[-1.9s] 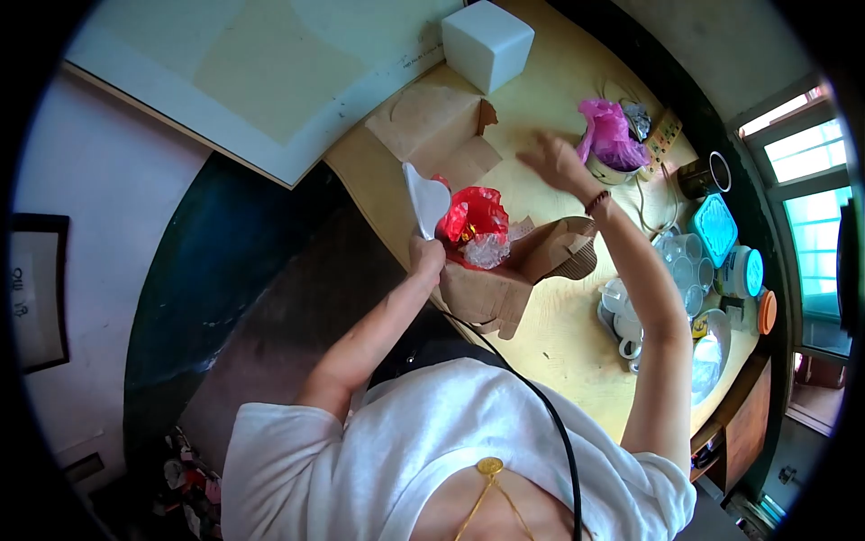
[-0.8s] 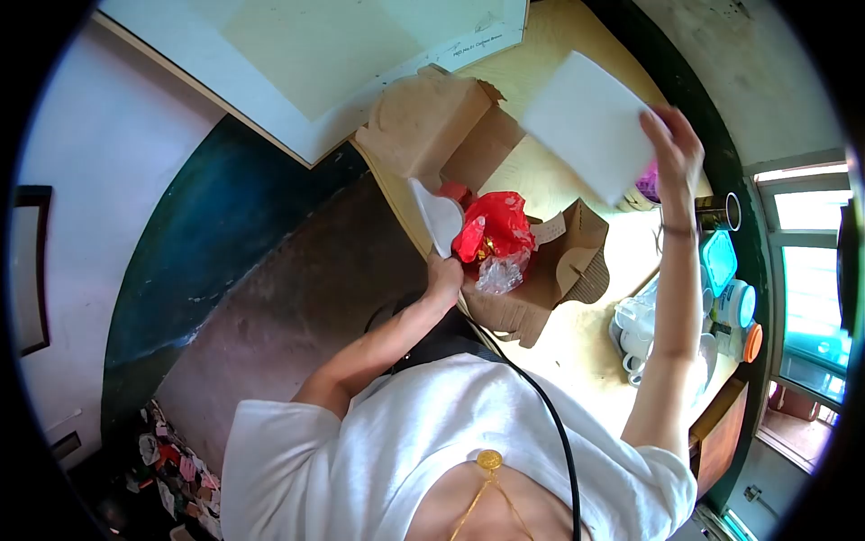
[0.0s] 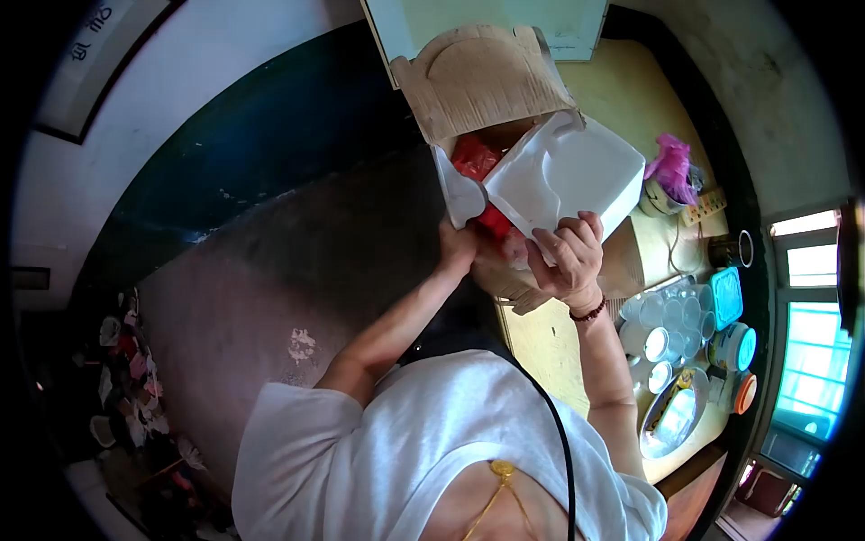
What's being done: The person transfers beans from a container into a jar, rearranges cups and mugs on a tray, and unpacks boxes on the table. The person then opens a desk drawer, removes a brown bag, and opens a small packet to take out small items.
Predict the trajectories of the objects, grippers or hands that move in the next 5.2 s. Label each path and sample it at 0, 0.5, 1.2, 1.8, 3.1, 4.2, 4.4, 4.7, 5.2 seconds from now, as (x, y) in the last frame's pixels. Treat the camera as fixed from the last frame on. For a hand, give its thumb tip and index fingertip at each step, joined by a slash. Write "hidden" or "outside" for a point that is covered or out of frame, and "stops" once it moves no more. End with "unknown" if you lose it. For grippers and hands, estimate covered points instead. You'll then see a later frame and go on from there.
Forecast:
white foam box: (568, 183) (606, 395) (606, 353) (607, 273) (638, 355) stops
cardboard packaging with red plastic wrap: (493, 189) (503, 278) (538, 279) (535, 268) (557, 302) stops
wooden drawer with tools: (696, 464) (696, 464) (696, 464) (696, 464) (696, 464) (657, 514) hidden hidden hidden
left hand: (469, 218)/(469, 202) (488, 299)/(490, 280) (539, 295)/(533, 286) (538, 271)/(534, 264) (608, 533)/(604, 531) (654, 517)/(657, 514) (656, 515)/(660, 511) (651, 525)/(649, 522) outside
right hand: (531, 243)/(536, 237) (535, 401)/(546, 390) (565, 380)/(575, 360) (524, 493)/(538, 491) outside outside outside/(631, 540) (636, 535)/(640, 531) outside

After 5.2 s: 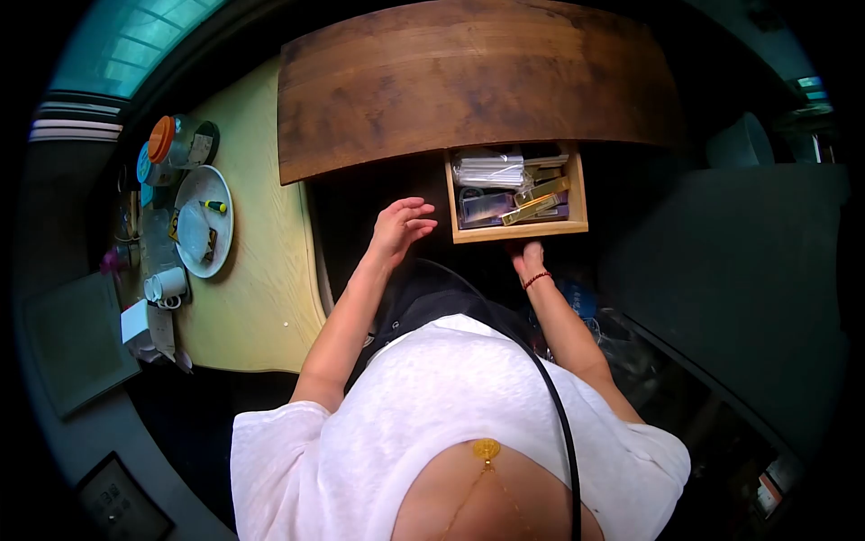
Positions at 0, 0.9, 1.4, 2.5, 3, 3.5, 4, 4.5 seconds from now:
wooden drawer with cards and packets: (516, 192) (514, 211) (512, 235) stops
brown bag: hidden hidden (504, 165) (508, 203) (482, 205) (509, 195) (516, 195) (547, 192)
left hand: (415, 209)/(421, 200) (472, 200)/(468, 175) (481, 180)/(485, 172) (495, 227)/(488, 203) (444, 191)/(468, 177) (398, 179)/(430, 161) (485, 223)/(473, 189) (491, 168)/(501, 168)
right hand: (527, 225)/(520, 222) (522, 262)/(517, 260) (524, 231)/(520, 229) (523, 251)/(514, 231) (525, 233)/(531, 210) (542, 204)/(538, 192) (548, 190)/(536, 184) (571, 242)/(581, 236)

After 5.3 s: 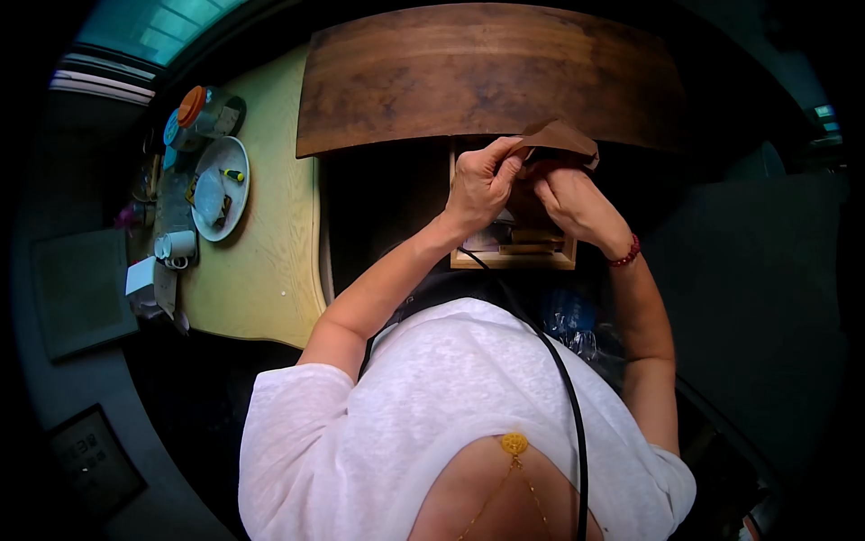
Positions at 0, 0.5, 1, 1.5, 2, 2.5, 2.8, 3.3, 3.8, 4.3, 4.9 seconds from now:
brown bag: (547, 160) (558, 189) (466, 196) (319, 212) (244, 272) stops
left hand: (523, 153)/(531, 140) (555, 165)/(566, 159) (361, 178)/(358, 158) (260, 229)/(270, 233) (212, 307)/(206, 313) (225, 239)/(231, 232) (227, 242)/(227, 234) (223, 237)/(227, 232) (227, 237)/(236, 230) (226, 229)/(233, 216) (219, 228)/(231, 219)
right hand: (530, 185)/(532, 185) (506, 195)/(500, 178) (436, 210)/(425, 194) (294, 221)/(280, 210) (232, 229)/(233, 229) (232, 220)/(241, 223) (233, 210)/(241, 213) (236, 202)/(243, 206) (235, 199)/(241, 204) (223, 177)/(230, 186) (236, 220)/(243, 222)

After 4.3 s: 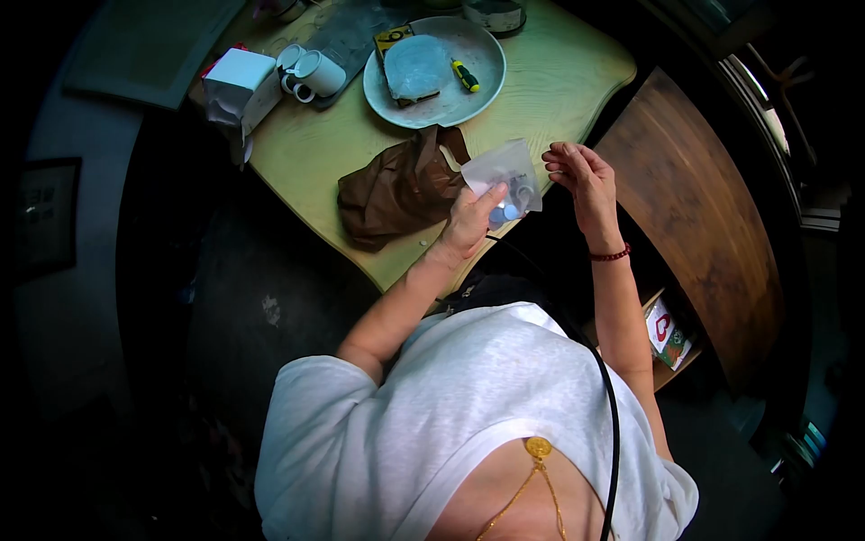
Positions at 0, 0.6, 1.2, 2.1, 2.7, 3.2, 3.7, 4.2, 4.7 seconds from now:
small translucent printed packet: (503, 181) (509, 186) (510, 191) (508, 194) (521, 206) (529, 215) (538, 205) (538, 214) (539, 199)
left hand: (502, 185)/(514, 174) (499, 178)/(514, 179) (520, 213)/(520, 190) (501, 193)/(505, 193) (519, 204)/(526, 207) (536, 224)/(534, 221) (526, 210)/(520, 217) (534, 224)/(523, 228) (531, 217)/(520, 218)
right hand: (567, 144)/(550, 149) (540, 205)/(533, 204) (546, 214)/(537, 210) (561, 196)/(564, 192) (533, 215)/(530, 207) (543, 212)/(536, 222) (560, 212)/(565, 213) (544, 226)/(552, 213) (551, 226)/(549, 222)

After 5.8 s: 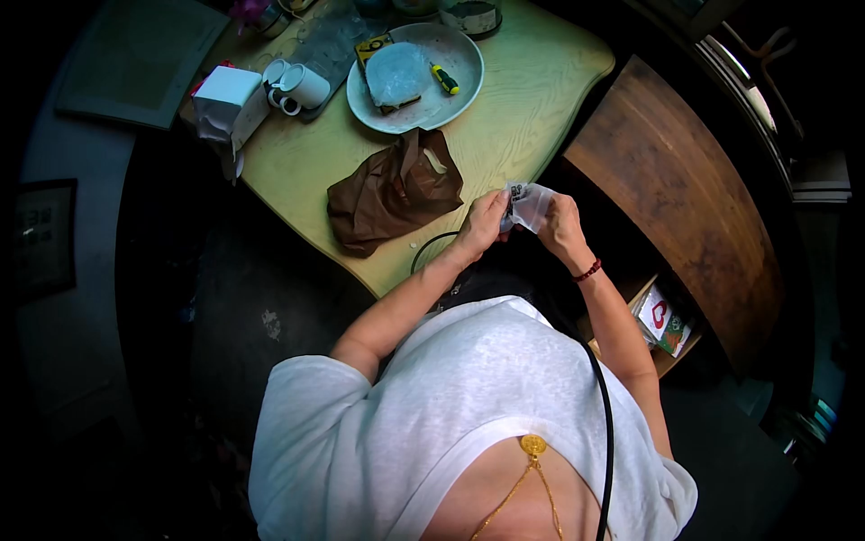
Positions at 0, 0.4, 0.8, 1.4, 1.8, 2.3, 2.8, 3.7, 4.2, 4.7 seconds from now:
small translucent printed packet: (526, 207) (515, 207) (508, 198) (507, 194) (504, 193) (504, 200) (502, 205) (472, 206) (463, 194) (479, 199)
small metal rings: hidden hidden (523, 197) (530, 186) (530, 194) (527, 201) (511, 222) (498, 188) (496, 187) (503, 189)
left hand: (504, 191)/(515, 208) (491, 182)/(501, 193) (487, 179)/(497, 188) (488, 177)/(499, 186) (488, 179)/(497, 194) (486, 177)/(499, 185) (487, 178)/(505, 187) (468, 179)/(488, 182) (460, 177)/(480, 173) (469, 171)/(490, 178)
right hand: (522, 210)/(522, 203) (526, 218)/(529, 207) (532, 209)/(530, 205) (537, 201)/(539, 195) (542, 206)/(546, 196) (534, 216)/(536, 207) (523, 231)/(527, 224) (499, 199)/(507, 195) (504, 197)/(511, 182) (502, 195)/(496, 181)

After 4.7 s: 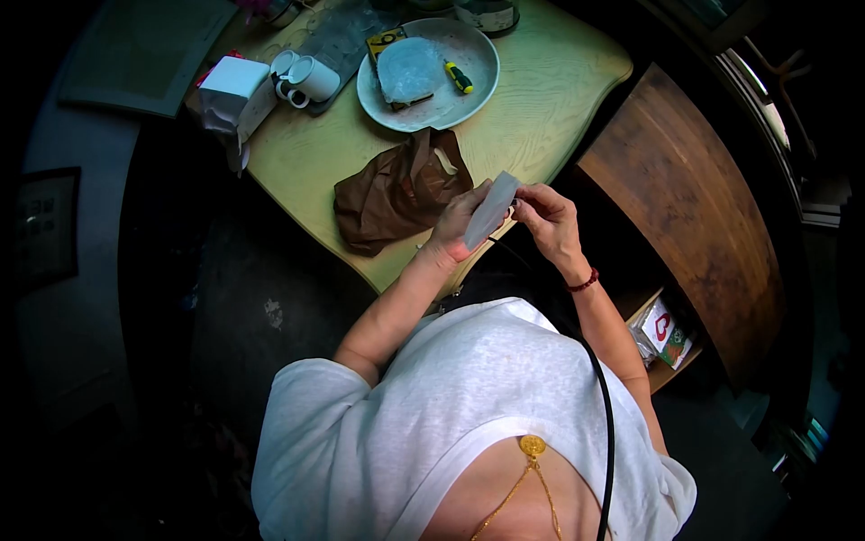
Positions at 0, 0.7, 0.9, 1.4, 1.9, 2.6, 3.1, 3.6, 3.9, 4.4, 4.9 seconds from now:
small translucent printed packet: (491, 208) (469, 201) (487, 204) (509, 215) (525, 212) (522, 207) (527, 206) (526, 212) (526, 200) (536, 218) (527, 216)
left hand: (482, 180)/(503, 187) (466, 188)/(483, 191) (466, 181)/(481, 183) (495, 194)/(479, 177) (516, 219)/(513, 218) (509, 209)/(504, 201) (511, 202)/(511, 192) (497, 176)/(512, 188) (500, 187)/(514, 199) (515, 204)/(525, 225) (509, 197)/(521, 206)
right hand: (515, 206)/(510, 192) (536, 193)/(518, 189) (532, 194)/(516, 199) (515, 207)/(514, 214) (533, 211)/(534, 215) (529, 215)/(538, 214) (542, 215)/(547, 211) (536, 215)/(537, 211) (550, 206)/(562, 196) (541, 230)/(532, 220) (518, 226)/(518, 223)

